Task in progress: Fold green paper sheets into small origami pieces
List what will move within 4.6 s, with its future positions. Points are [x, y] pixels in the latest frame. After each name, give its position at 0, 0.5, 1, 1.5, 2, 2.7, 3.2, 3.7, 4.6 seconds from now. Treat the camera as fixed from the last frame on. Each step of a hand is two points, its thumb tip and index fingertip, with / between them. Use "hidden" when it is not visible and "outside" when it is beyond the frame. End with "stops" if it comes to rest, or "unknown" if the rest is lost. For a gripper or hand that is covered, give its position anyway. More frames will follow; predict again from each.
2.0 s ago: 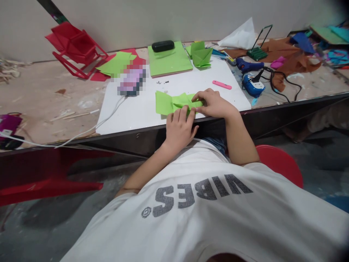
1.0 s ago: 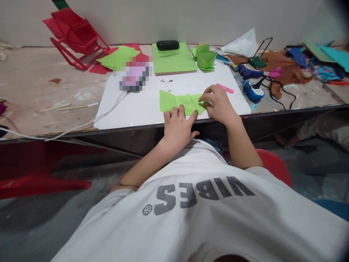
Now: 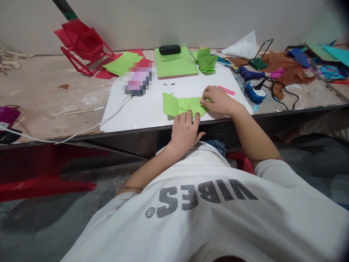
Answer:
partly folded green paper: [183, 105] [189, 103] [189, 87] [191, 109] [182, 102] stops
left hand: [200, 131]/[198, 113] [190, 111]/[191, 107] [197, 113]/[193, 100] [180, 106]/[179, 102] [182, 121]/[191, 111] [184, 112]/[183, 116] unknown
right hand: [198, 102]/[200, 104] [200, 90]/[199, 94] [202, 93]/[201, 96] [203, 114]/[203, 116] [201, 112]/[193, 111] [199, 108]/[193, 108] [195, 106]/[192, 108] [192, 105]/[192, 111] [194, 106]/[194, 108]

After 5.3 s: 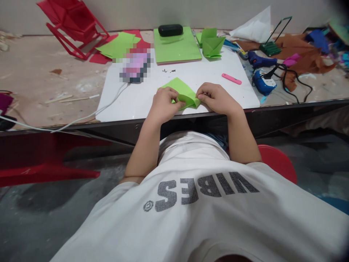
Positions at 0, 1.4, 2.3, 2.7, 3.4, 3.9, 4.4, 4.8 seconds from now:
left hand: [181, 105]/[179, 106] [182, 103]/[178, 99] [199, 126]/[191, 110] [196, 122]/[190, 112] [184, 117]/[183, 115] [190, 117]/[190, 109] [188, 117]/[187, 107] [187, 116]/[186, 99]
right hand: [196, 98]/[195, 100] [198, 99]/[194, 102] [198, 100]/[193, 103] [198, 101]/[192, 103] [197, 101]/[189, 99] [192, 107]/[188, 93] [190, 110]/[188, 96] [187, 114]/[188, 96]

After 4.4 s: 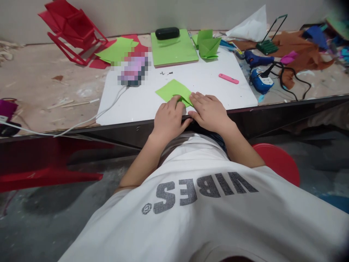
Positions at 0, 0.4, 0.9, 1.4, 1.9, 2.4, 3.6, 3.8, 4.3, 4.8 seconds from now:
partly folded green paper: [175, 91] [175, 91] [175, 90] [180, 93] [182, 87] [174, 63] [180, 75] [180, 74] [181, 68] [182, 64]
left hand: [187, 118]/[186, 108] [186, 118]/[184, 100] [193, 120]/[184, 98] [187, 111]/[182, 99] [182, 97]/[179, 100] [179, 44]/[181, 46] [188, 65]/[183, 62] [187, 67]/[183, 61] [185, 68]/[180, 47] [186, 60]/[175, 44]
right hand: [188, 111]/[186, 97] [185, 115]/[186, 97] [188, 110]/[186, 100] [194, 103]/[191, 102] [193, 95]/[189, 90] [182, 42]/[182, 53] [187, 49]/[184, 58] [187, 46]/[185, 56] [185, 35]/[188, 47] [172, 42]/[181, 47]

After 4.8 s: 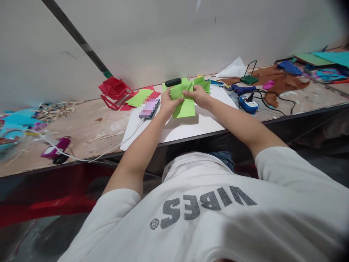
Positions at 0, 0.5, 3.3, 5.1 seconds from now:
partly folded green paper: [183, 100] [184, 99] [188, 89] [184, 121]
left hand: [186, 98]/[178, 89] [185, 100]/[179, 90] [182, 100]/[175, 98] unknown
right hand: [175, 89]/[181, 91] [182, 79]/[193, 86] [177, 86]/[178, 77] [192, 114]/[199, 112]

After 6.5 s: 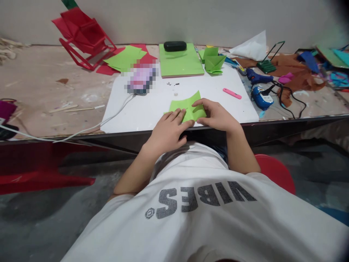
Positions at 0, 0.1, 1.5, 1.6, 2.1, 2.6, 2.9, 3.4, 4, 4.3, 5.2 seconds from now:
left hand: [183, 135]/[193, 123] [183, 135]/[193, 123] [186, 120]/[184, 115] [186, 120]/[184, 115] [184, 113]/[184, 113] [182, 106]/[183, 110] [181, 107]/[183, 110] [198, 134]/[196, 113] [195, 140]/[199, 119] [195, 140]/[200, 118] [196, 125]/[189, 111]
right hand: [198, 122]/[192, 109] [199, 122]/[191, 107] [192, 119]/[188, 108] [193, 118]/[188, 108] [195, 115]/[194, 112] [195, 111]/[197, 113] [194, 111]/[195, 112] [193, 112]/[193, 111] [206, 105]/[201, 104] [200, 114]/[189, 112] [200, 107]/[198, 112]

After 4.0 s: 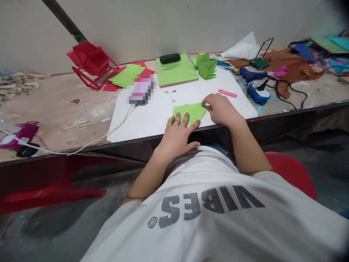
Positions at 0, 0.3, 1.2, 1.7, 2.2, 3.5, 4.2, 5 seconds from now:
partly folded green paper: [189, 112] [184, 113] [187, 114] [188, 102] [184, 108] [188, 109] stops
left hand: [196, 143]/[198, 122] [196, 143]/[199, 121] [196, 127]/[188, 115] [177, 113]/[180, 105] [175, 117]/[165, 91] [183, 115]/[187, 118] [182, 115]/[184, 112] [181, 113]/[182, 106]
right hand: [203, 108]/[198, 107] [198, 117]/[188, 116] [197, 110]/[196, 115] [204, 96]/[200, 109] [198, 104]/[190, 106] [197, 111]/[194, 116] [194, 111]/[196, 114] [194, 113]/[196, 113]

